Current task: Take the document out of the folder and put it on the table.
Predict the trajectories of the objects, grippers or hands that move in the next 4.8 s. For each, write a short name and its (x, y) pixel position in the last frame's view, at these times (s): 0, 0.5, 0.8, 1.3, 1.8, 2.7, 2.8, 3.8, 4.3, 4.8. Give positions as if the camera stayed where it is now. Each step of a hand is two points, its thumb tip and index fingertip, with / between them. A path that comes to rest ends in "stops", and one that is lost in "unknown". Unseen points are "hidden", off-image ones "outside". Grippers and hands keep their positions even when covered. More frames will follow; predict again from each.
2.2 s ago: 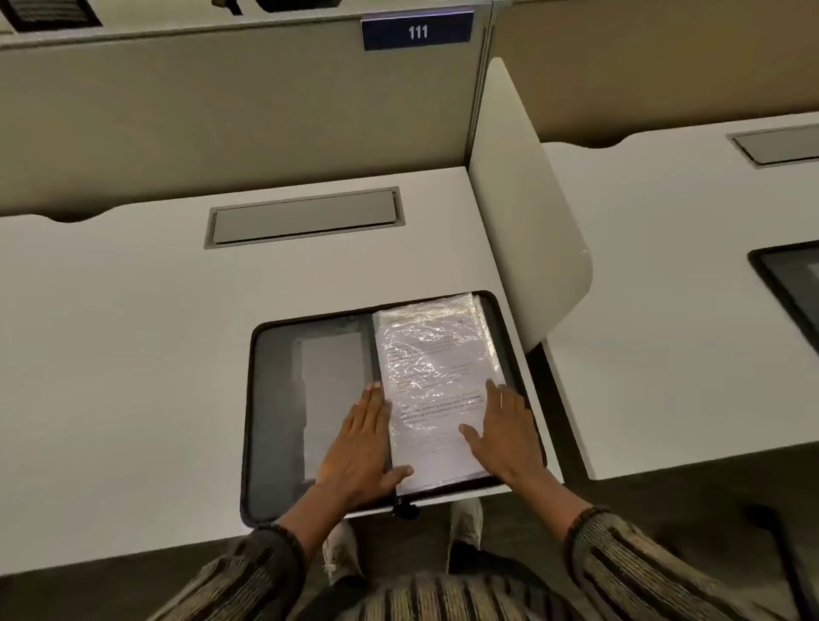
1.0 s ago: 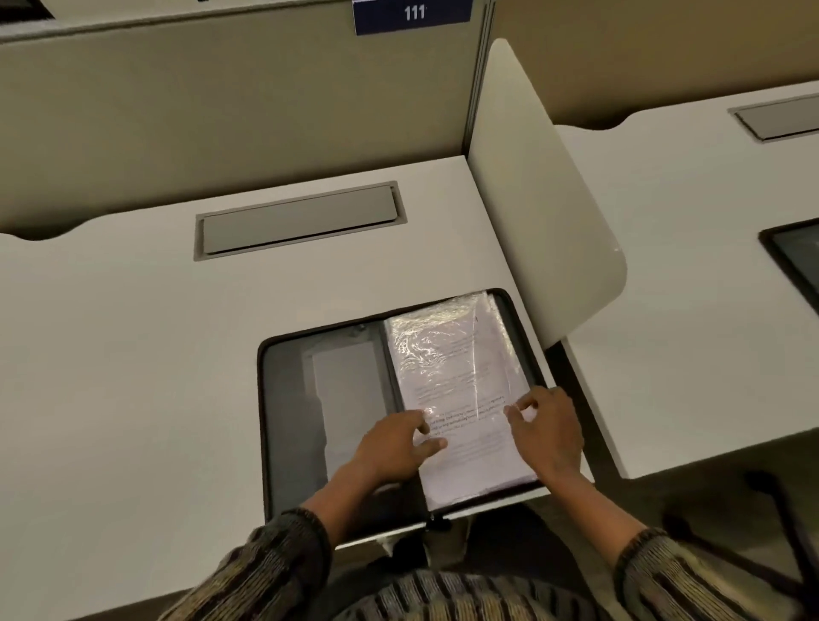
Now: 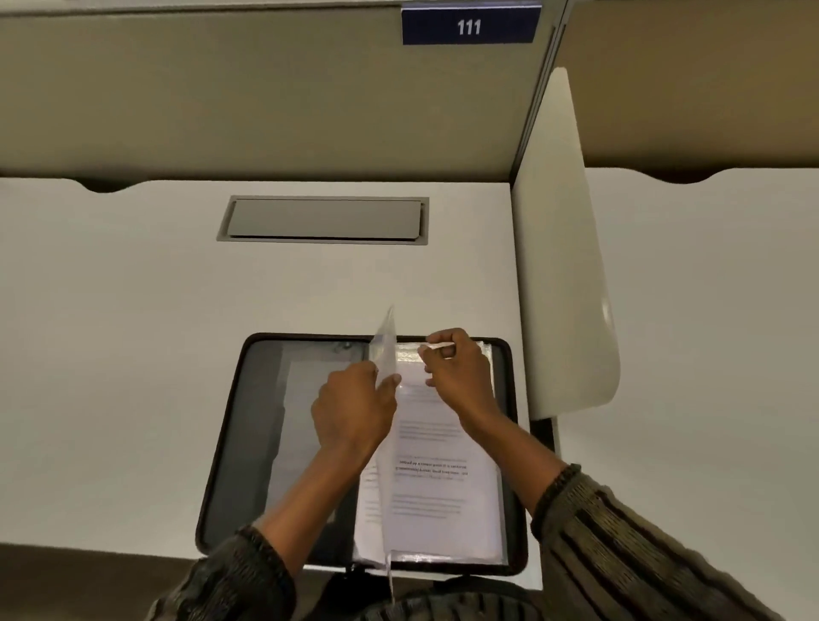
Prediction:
printed paper sheet: (380, 461) (325, 465) (316, 464) (316, 456) (328, 456) (380, 339) (373, 305) (292, 237) (225, 325) (175, 380)
clear plastic sleeve: (383, 442) (326, 452) (317, 451) (316, 446) (328, 443) (367, 462) (365, 456) (399, 425) stops
left hand: (396, 373)/(381, 391) (337, 370)/(323, 392) (313, 362)/(305, 392) (309, 359)/(300, 392) (332, 368)/(314, 393) (404, 423)/(385, 423) (396, 435)/(388, 433) (312, 402)/(329, 403) (174, 344)/(187, 348) (137, 396)/(144, 396)
right hand: (424, 345)/(428, 341) (349, 301)/(344, 313) (338, 291)/(344, 318) (329, 329)/(323, 326) (348, 330)/(349, 329) (386, 242)/(391, 229) (387, 211)/(390, 204) (340, 161)/(359, 167) (272, 248)/(286, 244) (221, 378)/(231, 366)

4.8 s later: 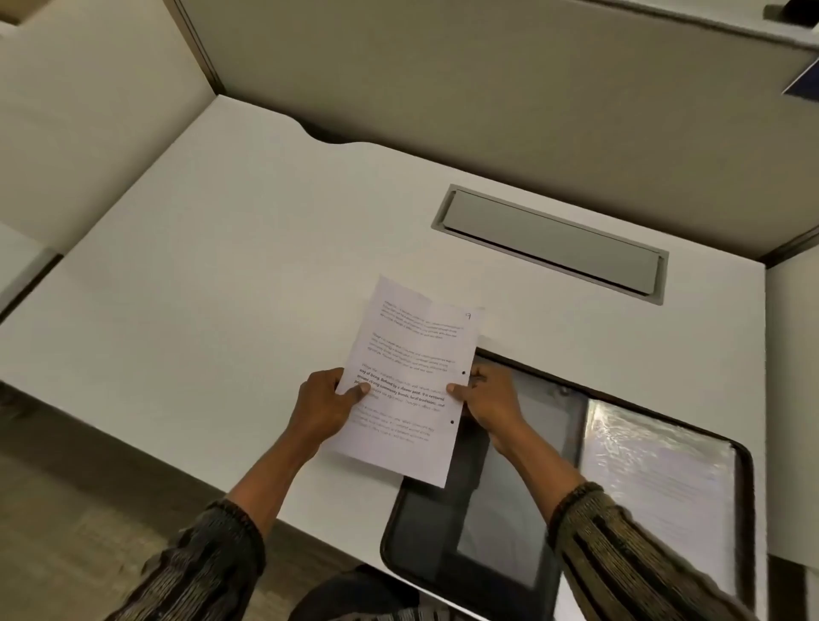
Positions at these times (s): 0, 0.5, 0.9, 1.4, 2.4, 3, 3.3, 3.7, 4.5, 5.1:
printed paper sheet: (407, 378) (364, 395) (363, 397) (356, 396) (347, 395) stops
clear plastic sleeve: (659, 499) (659, 499) (659, 499) (659, 499) (646, 539) (617, 511) (515, 495) (492, 480) (487, 472) (487, 472)
left hand: (368, 382)/(366, 381) (314, 394)/(301, 403) (318, 409)/(295, 367) (350, 420)/(326, 385) (646, 543)/(609, 499) (618, 466)/(612, 486) (512, 443)/(495, 450) (468, 441)/(453, 407) (591, 587)/(598, 489) (588, 578)/(598, 483)
right hand: (447, 390)/(455, 379) (390, 414)/(414, 386) (397, 420)/(409, 379) (406, 429)/(417, 395) (654, 589)/(705, 580) outside/(671, 537) (604, 554)/(595, 502) (544, 566)/(553, 504) (668, 495)/(723, 453) (712, 469)/(743, 445)

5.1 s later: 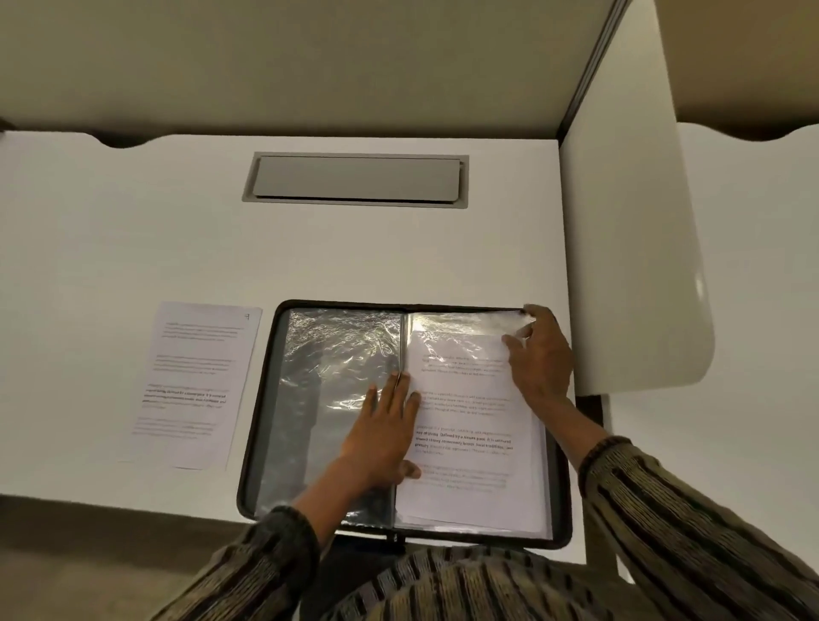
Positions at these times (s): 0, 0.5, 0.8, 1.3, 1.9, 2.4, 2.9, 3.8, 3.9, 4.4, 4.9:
printed paper sheet: (473, 429) (473, 429) (473, 429) (473, 429) (470, 430) (471, 422) (470, 352) (426, 230) (415, 234) (401, 352) (274, 395)
left hand: (419, 468)/(416, 385) (442, 349)/(426, 379) (457, 320)/(456, 351) (448, 343)/(460, 348) (432, 341)/(433, 366) (463, 443)/(402, 368) (463, 447)/(401, 368) (462, 451)/(402, 367) (455, 428)/(392, 358) (346, 354)/(343, 348) (229, 377)/(230, 380)
right hand: (508, 340)/(524, 311) (496, 343)/(507, 342) (484, 348)/(500, 348) (458, 316)/(476, 305) (469, 348)/(479, 332) (478, 337)/(489, 320) (468, 284)/(487, 267) (466, 158)/(471, 157) (459, 164)/(466, 161) (419, 263)/(429, 253) (327, 386)/(330, 376)

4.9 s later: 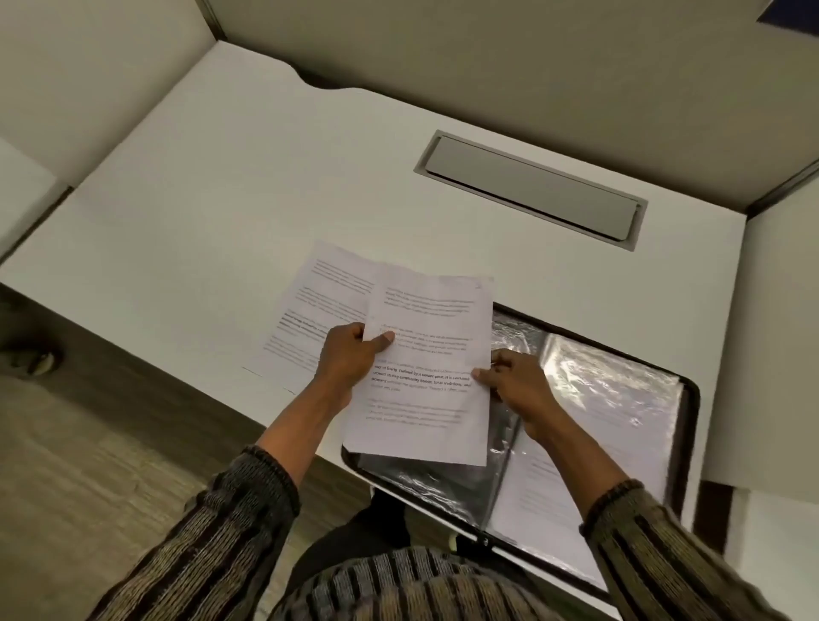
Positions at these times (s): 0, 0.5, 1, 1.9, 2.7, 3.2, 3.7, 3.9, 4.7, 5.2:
printed paper sheet: (424, 365) (332, 320) (325, 325) (336, 325) (323, 322) stops
clear plastic sleeve: (586, 455) (586, 455) (586, 455) (586, 455) (586, 455) (590, 461) (528, 439) (487, 413) (457, 404) (462, 395)
left hand: (393, 334)/(388, 337) (299, 300)/(288, 295) (290, 305)/(282, 301) (296, 306)/(289, 272) (514, 460)/(510, 388) (515, 434)/(503, 400) (603, 422)/(544, 394) (505, 371)/(503, 385) (435, 362)/(415, 322) (561, 454)/(560, 392)
right hand: (473, 376)/(477, 367) (360, 339)/(372, 345) (348, 342)/(360, 342) (373, 338)/(386, 340) (568, 485)/(651, 505) (570, 492)/(612, 480) (519, 476)/(531, 435) (510, 451)/(519, 411) (587, 465)/(638, 445) (628, 442)/(669, 429)

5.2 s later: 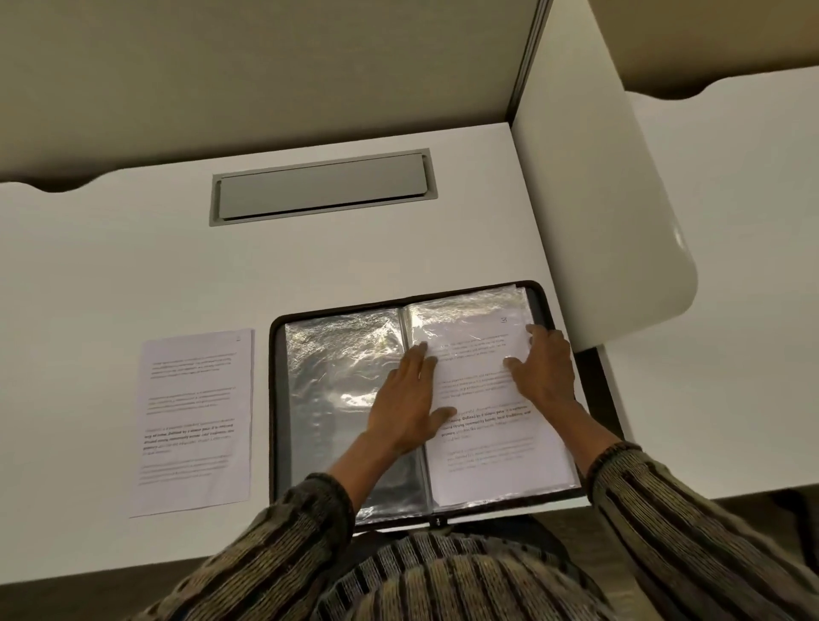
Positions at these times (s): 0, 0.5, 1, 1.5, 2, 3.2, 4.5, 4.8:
printed paper sheet: (489, 407) (489, 407) (489, 407) (489, 407) (489, 407) (490, 404) (473, 334) (473, 325)
left hand: (454, 408)/(430, 355) (458, 402)/(442, 362) (460, 292)/(462, 336) (454, 313)/(462, 326) (450, 324)/(462, 330) (497, 428)/(423, 361) (500, 440)/(431, 364) (500, 441)/(431, 365)
right hand: (506, 361)/(530, 331) (507, 318)/(519, 318) (508, 333)/(519, 330) (481, 293)/(486, 301) (456, 323)/(451, 294) (481, 328)/(480, 316) (458, 261)/(496, 261) (482, 271)/(496, 262)

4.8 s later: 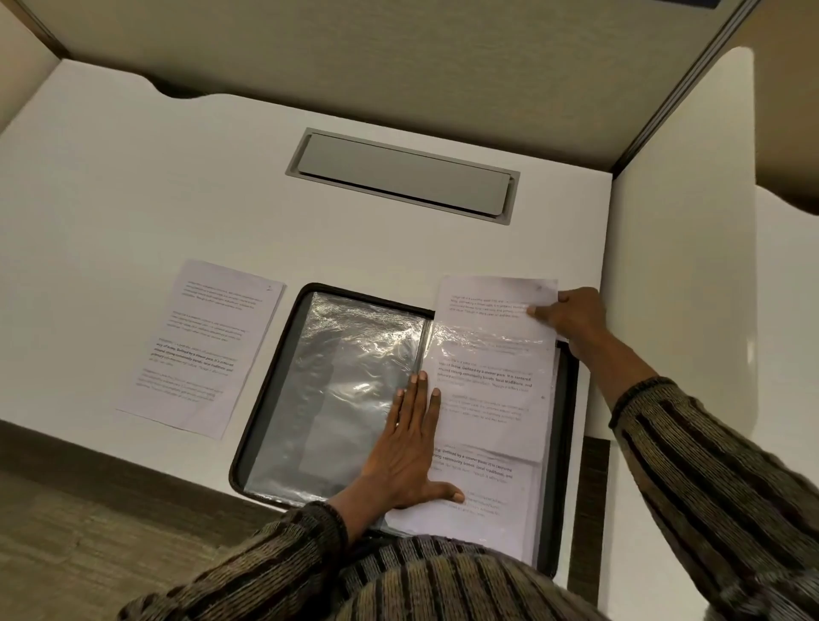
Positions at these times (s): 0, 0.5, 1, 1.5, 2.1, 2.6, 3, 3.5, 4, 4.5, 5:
printed paper sheet: (491, 366) (507, 276) (474, 298) (348, 317) (210, 345) (207, 346) (200, 343) (192, 346) stops
clear plastic sleeve: (476, 438) (479, 441) (470, 434) (470, 434) (470, 434) (470, 434) (470, 434) (470, 434) (470, 434) (455, 434) (349, 396)
left hand: (471, 493)/(434, 389) (470, 496)/(435, 388) (458, 431)/(416, 376) (270, 365)/(273, 371) (138, 376)/(131, 382) (135, 381)/(112, 370) (167, 376)/(140, 356) (356, 428)/(361, 380) (403, 490)/(396, 400) (420, 412)/(400, 389) (339, 374)/(331, 393)
right hand: (523, 317)/(540, 313) (558, 221)/(559, 219) (541, 238)/(551, 218) (404, 294)/(421, 295) (242, 346)/(258, 345) (233, 346)/(265, 334) (255, 349)/(276, 344) (419, 434)/(476, 438) (461, 477)/(534, 488) (412, 474)/(495, 426) (360, 467)/(379, 417)

